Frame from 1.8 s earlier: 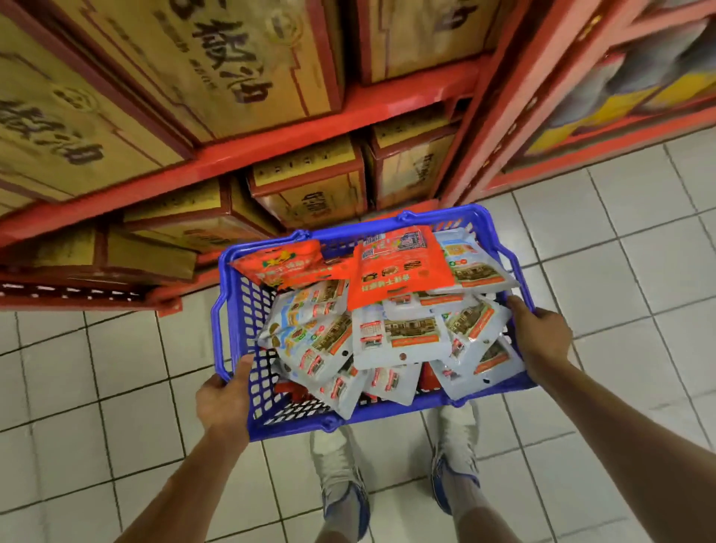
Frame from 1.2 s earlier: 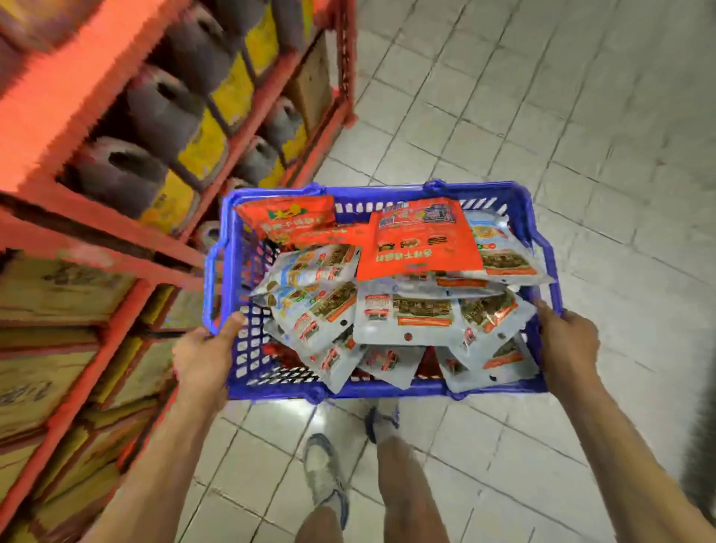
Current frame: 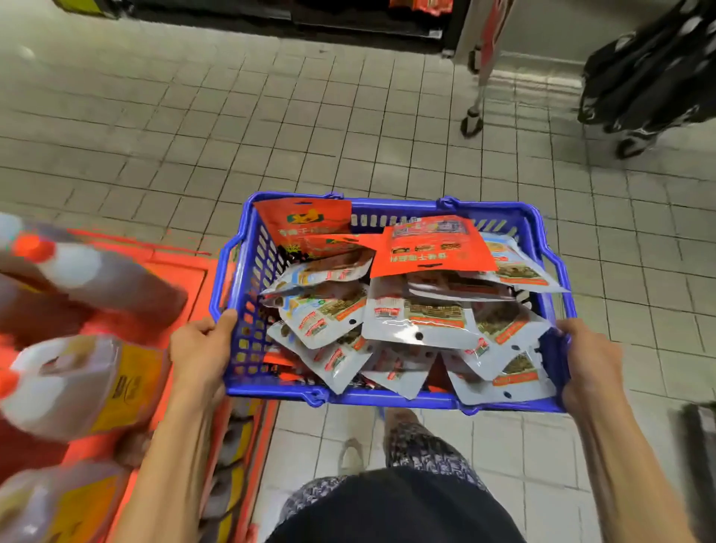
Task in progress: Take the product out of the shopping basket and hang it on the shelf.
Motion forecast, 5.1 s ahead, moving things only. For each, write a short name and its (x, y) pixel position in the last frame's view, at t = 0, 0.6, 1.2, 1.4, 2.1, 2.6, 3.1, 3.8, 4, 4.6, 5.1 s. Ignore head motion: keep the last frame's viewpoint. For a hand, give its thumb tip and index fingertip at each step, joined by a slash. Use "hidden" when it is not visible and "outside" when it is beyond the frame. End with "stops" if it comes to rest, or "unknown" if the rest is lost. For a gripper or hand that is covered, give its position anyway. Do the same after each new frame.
blue shopping basket: (392, 302) (366, 52) outside outside outside (348, 18) (347, 10) stops
red chili seasoning packet: (431, 246) (431, 246) (431, 246) (431, 246) (431, 246) (431, 246) (431, 246) outside outside (339, 7) outside
white stew spice packet: (517, 265) (517, 265) (517, 265) (517, 265) (517, 265) (517, 265) (517, 265) (517, 265) (517, 265) (370, 13) outside
left hand: (234, 313)/(236, 331) (253, 81)/(254, 85) outside outside outside (306, 24)/(308, 31) (313, 21)/(310, 21) (342, 1)/outside (342, 1)/outside (335, 3)/(334, 6) outside
right hand: (554, 326)/(552, 333) (472, 61)/(471, 74) outside outside outside (388, 34)/(385, 36) (384, 26)/(391, 28) outside outside (369, 4)/(369, 6) outside

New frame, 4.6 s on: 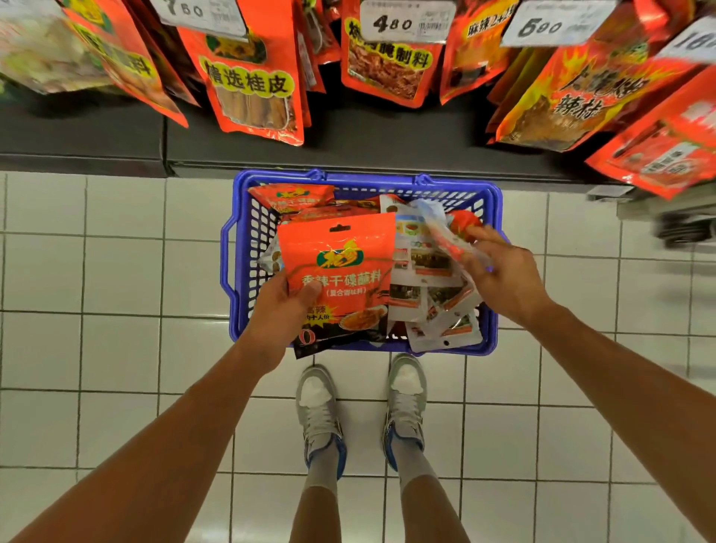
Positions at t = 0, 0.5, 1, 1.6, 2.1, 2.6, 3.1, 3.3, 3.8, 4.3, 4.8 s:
red chili seasoning packet: (339, 282) (220, 45) hidden hidden hidden hidden hidden hidden hidden hidden hidden
white stew spice packet: (447, 241) outside hidden hidden hidden hidden hidden hidden hidden hidden hidden
left hand: (319, 278)/(314, 264) outside/(146, 3) unknown

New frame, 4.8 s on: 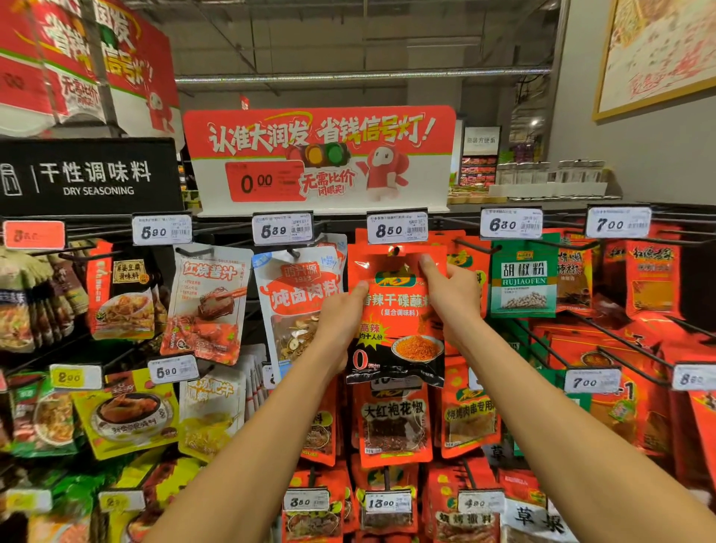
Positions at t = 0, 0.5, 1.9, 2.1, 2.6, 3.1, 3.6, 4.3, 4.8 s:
red chili seasoning packet: (396, 313) (395, 286) stops
white stew spice packet: (296, 306) (296, 306) (306, 307) (309, 295) (316, 284) stops
left hand: (367, 284)/(375, 303) (368, 287)/(362, 300) (278, 309)/(278, 319) (289, 296)/(288, 300) (286, 289)/(274, 278) (333, 364)/(343, 367) outside outside outside
right hand: (424, 254)/(422, 285) (413, 280)/(418, 298) (331, 292)/(329, 302) (330, 282)/(333, 299) (344, 295)/(340, 297) (452, 360)/(447, 364) outside outside outside

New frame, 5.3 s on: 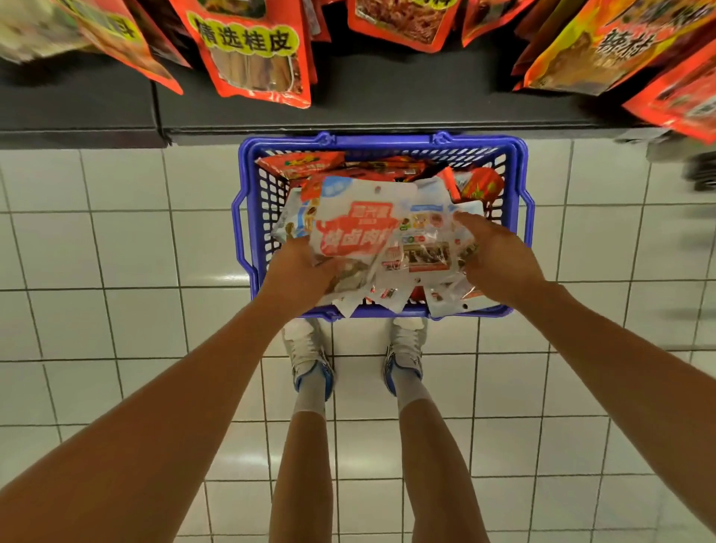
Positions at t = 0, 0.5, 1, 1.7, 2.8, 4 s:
white stew spice packet: (358, 233) (319, 242) (146, 166) hidden hidden hidden
white stew spice packet: (427, 237) (393, 249) (510, 124) hidden hidden hidden
left hand: (340, 256)/(334, 239) (316, 264)/(301, 245) (126, 223)/(159, 155) unknown
right hand: (460, 260)/(458, 212) (433, 236)/(429, 220) unknown

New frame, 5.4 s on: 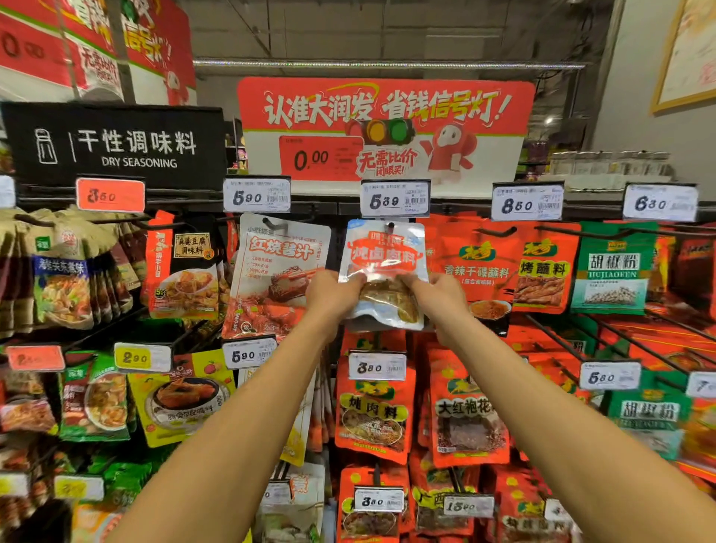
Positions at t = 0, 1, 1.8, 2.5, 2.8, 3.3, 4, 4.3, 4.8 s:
white stew spice packet: (383, 273) (428, 262) stops
left hand: (365, 272)/(357, 287) (369, 281)/(381, 286) outside outside outside outside outside outside outside
right hand: (400, 273)/(408, 290) (455, 296)/(451, 301) outside outside outside outside outside outside outside

